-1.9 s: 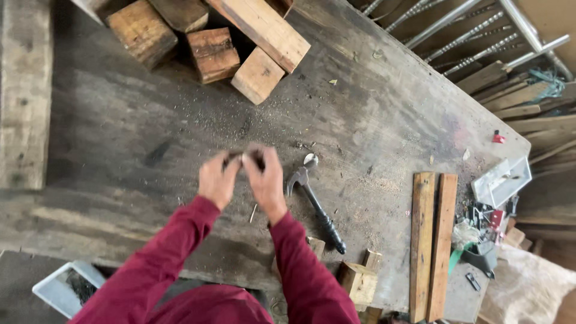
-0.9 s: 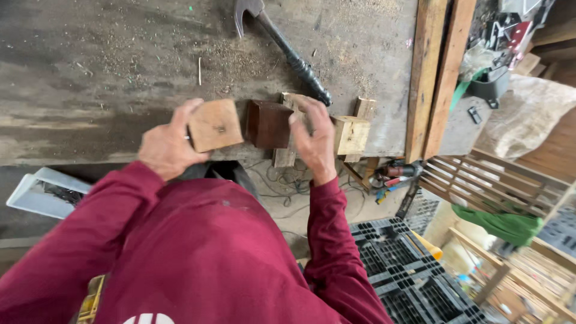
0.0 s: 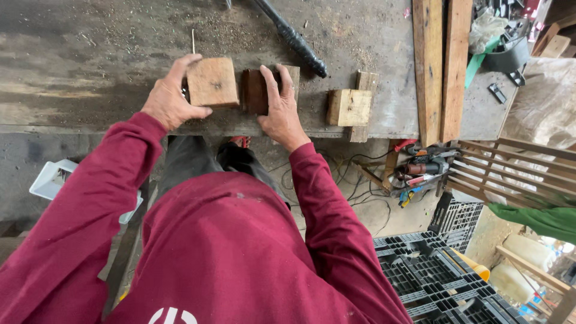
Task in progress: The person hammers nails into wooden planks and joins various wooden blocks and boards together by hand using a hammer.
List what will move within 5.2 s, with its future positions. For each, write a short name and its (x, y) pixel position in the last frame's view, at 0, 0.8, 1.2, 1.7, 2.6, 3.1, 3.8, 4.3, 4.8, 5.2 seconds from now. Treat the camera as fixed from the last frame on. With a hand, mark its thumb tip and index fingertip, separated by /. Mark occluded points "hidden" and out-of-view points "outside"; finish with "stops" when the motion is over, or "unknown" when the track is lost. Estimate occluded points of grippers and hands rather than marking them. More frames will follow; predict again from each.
orange-brown wooden block: (212, 82) (228, 96) (226, 91) (224, 91) (226, 92) (224, 92) (221, 91) (221, 91) (224, 91) (221, 85)
left hand: (209, 114)/(199, 58) (216, 113)/(203, 72) (226, 130)/(196, 57) (219, 119)/(203, 70) (207, 121)/(209, 67) (209, 121)/(202, 56) (200, 125)/(163, 78) (212, 120)/(176, 62) (215, 121)/(207, 65) (215, 114)/(206, 63)
right hand: (261, 119)/(264, 70) (264, 117)/(262, 70) (263, 116)/(263, 69) (262, 118)/(263, 70) (259, 119)/(261, 70) (260, 118)/(259, 70) (265, 129)/(289, 76) (271, 140)/(288, 104) (258, 122)/(267, 70) (258, 111)/(260, 61)

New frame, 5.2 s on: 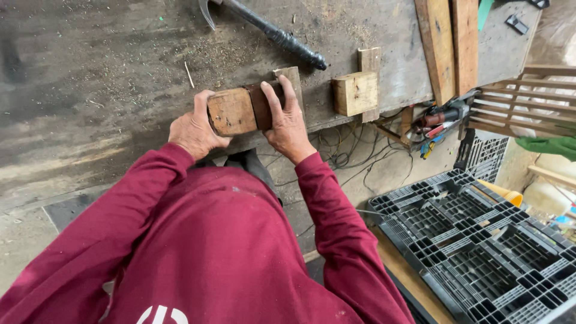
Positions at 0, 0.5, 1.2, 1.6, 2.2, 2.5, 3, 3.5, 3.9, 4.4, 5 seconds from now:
orange-brown wooden block: (231, 112) (202, 107) (185, 105) (184, 108) (181, 112) (178, 109) (215, 84) stops
dark red-brown wooden block: (265, 105) (263, 104) (273, 84) stops
pale yellow wooden plank: (435, 43) (435, 43) (435, 43) (435, 43) (435, 43) (435, 43) (435, 43) outside (414, 2) outside outside
bunch of dark nails: hidden hidden hidden hidden hidden hidden hidden hidden (419, 79) (390, 76) outside
left hand: (230, 137)/(211, 90) (207, 136)/(180, 89) (179, 142)/(154, 118) (167, 94)/(169, 92) (161, 143)/(137, 92) (162, 139)/(137, 93) (176, 30)/(190, 39) (413, 47)/(422, 53) (426, 56)/(429, 57) (393, 61)/(396, 56) (444, 6)/outside
right hand: (270, 126)/(265, 82) (266, 120)/(266, 80) (211, 121)/(210, 84) (202, 131)/(206, 124) (200, 140)/(183, 88) (190, 137)/(174, 84) (261, 78)/(257, 51) (462, 17)/outside (455, 29)/(473, 8) (445, 41)/(464, 8) (447, 27)/outside

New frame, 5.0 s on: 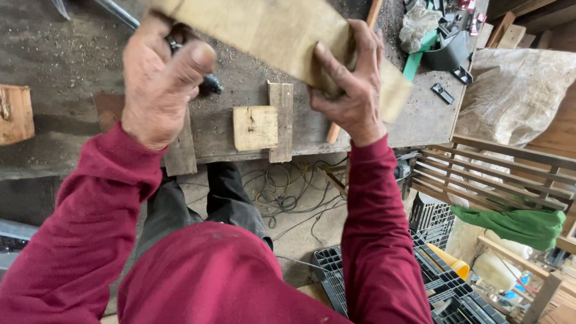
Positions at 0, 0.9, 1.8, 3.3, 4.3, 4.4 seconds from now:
pale yellow wooden plank: (275, 38) (111, 132) (127, 133) (132, 134) (135, 138) (137, 137)
left hand: (202, 61)/(199, 42) (72, 162)/(73, 164) (249, 156)/(251, 107) (247, 154)/(241, 108) (247, 155)/(242, 106) (245, 156)/(243, 103)
right hand: (304, 86)/(313, 48) (179, 176)/(178, 149) (244, 151)/(263, 106) (239, 153)/(256, 107) (241, 153)/(259, 105) (241, 153)/(263, 104)

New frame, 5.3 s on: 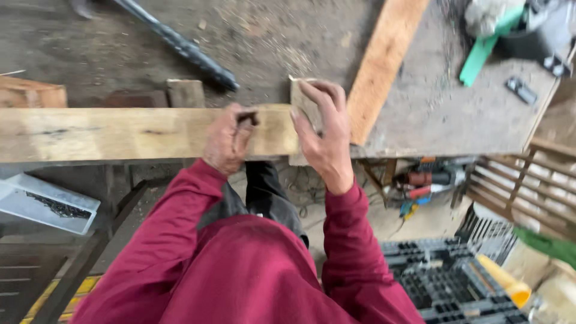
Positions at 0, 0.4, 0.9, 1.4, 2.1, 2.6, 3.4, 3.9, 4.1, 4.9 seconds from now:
pale yellow wooden plank: (126, 133) (74, 129) (138, 130) (146, 140) (121, 151) (141, 145) (152, 138) (153, 135) (153, 133) (147, 140)
claw hammer: (157, 29) (151, 1) (331, 157) (283, 178) (285, 182) (283, 178) (294, 188) (295, 194) (293, 184) (294, 204)
bunch of dark nails: (246, 118) (251, 126) hidden hidden (249, 152) (262, 142) (272, 133) (274, 135) (274, 133) (247, 113)
left hand: (247, 122)/(252, 115) (260, 126)/(260, 114) (254, 116)/(257, 106) (251, 114)/(255, 111) (251, 142)/(254, 138) (268, 131)/(267, 135) (290, 139)/(284, 131) (286, 141)/(280, 136) (281, 141)/(278, 135) (251, 112)/(255, 104)
right hand: (293, 113)/(298, 86) (186, 43)/(188, 15) (301, 195)/(302, 193) (271, 213)/(274, 217) (269, 213)/(270, 215) (270, 212)/(270, 216) (278, 222)/(275, 226) (278, 229)/(277, 231) (278, 230)/(276, 233) (282, 230)/(285, 228)

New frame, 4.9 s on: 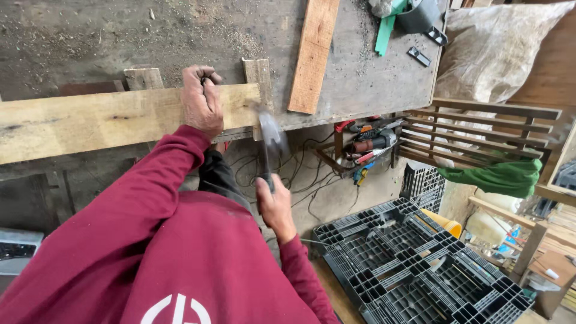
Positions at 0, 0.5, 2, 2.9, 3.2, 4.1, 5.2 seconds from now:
pale yellow wooden plank: (104, 120) (96, 117) (87, 112) (94, 117) (99, 121) (111, 125) (80, 112)
claw hammer: (267, 162) (266, 153) (262, 151) (316, 181) (256, 151) (270, 152) (199, 190)
bunch of dark nails: (204, 81) (200, 74) (198, 70) (195, 73) (195, 75) (217, 128) (208, 87)
left hand: (208, 79)/(210, 71) (202, 75)/(204, 66) (201, 67)/(205, 65) (197, 68)/(202, 61) (199, 73)/(200, 63) (213, 111)/(217, 113) (221, 90)/(214, 80)
right hand: (263, 180)/(264, 183) (268, 175)/(268, 181) (264, 169)/(263, 177) (265, 188)/(263, 181) (255, 176)/(254, 183) (268, 178)/(269, 182) (194, 195)/(182, 203)

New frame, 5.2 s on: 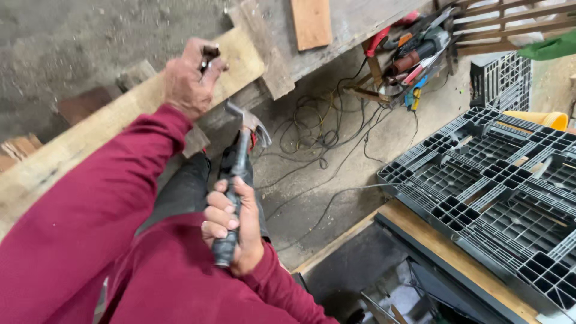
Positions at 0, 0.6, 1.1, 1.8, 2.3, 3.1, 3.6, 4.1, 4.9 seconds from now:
pale yellow wooden plank: (104, 131) (111, 141) (125, 124) (120, 136) (104, 139) (107, 144) (107, 148) (109, 152) (71, 232)
claw hammer: (239, 169) (272, 126) (285, 116) (287, 122) (288, 116) outside (407, 99) (317, 111) outside
bunch of dark nails: (208, 59) (215, 71) (230, 73) (190, 62) (181, 54) (185, 58) (184, 51) (191, 52) hidden
left hand: (222, 56)/(211, 48) (227, 69)/(223, 63) (232, 79)/(237, 68) (193, 52)/(192, 47) (188, 46)/(187, 42) (185, 47)/(183, 41) (188, 42)/(186, 38) (193, 44)/(194, 39) (383, 215)/(367, 197)
right hand: (236, 175)/(227, 186) (261, 165)/(269, 167) (287, 154)/(290, 159) (295, 154)/(300, 155) (302, 148)/(301, 146) (424, 169)/(378, 144) (325, 152)/(318, 137) (290, 144)/(289, 140) (292, 23)/(298, 12)

